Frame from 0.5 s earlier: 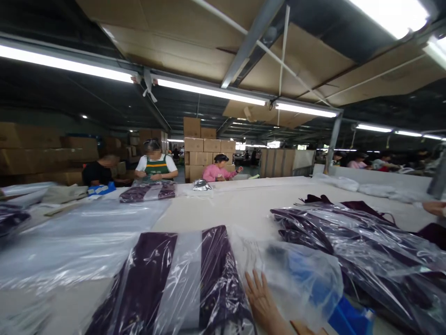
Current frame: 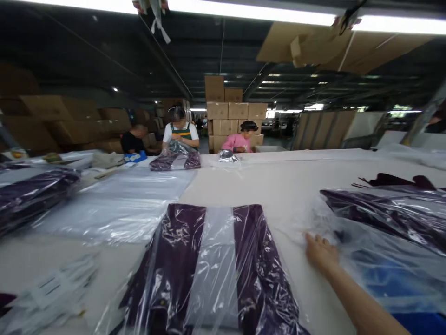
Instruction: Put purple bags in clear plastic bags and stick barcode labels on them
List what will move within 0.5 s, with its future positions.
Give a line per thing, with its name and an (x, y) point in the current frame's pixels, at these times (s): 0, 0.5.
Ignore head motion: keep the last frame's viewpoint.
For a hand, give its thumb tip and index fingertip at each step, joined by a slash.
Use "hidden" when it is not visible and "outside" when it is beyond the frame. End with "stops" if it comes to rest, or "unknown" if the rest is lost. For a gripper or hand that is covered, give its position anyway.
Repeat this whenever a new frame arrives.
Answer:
purple tote bag in clear plastic sleeve: (215, 274) (211, 305)
loose crumpled clear plastic bag: (373, 265) (399, 302)
right hand: (315, 244)/(306, 235) outside

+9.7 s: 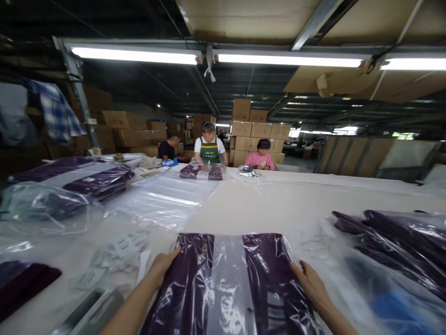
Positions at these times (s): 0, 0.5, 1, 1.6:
purple tote bag in clear plastic sleeve: (230, 293) (226, 281) (224, 309) outside
left hand: (187, 245)/(183, 260) (193, 238)/(186, 238) (192, 271)/(192, 253) outside
right hand: (294, 260)/(298, 262) (282, 255)/(286, 267) (275, 278)/(279, 259) outside

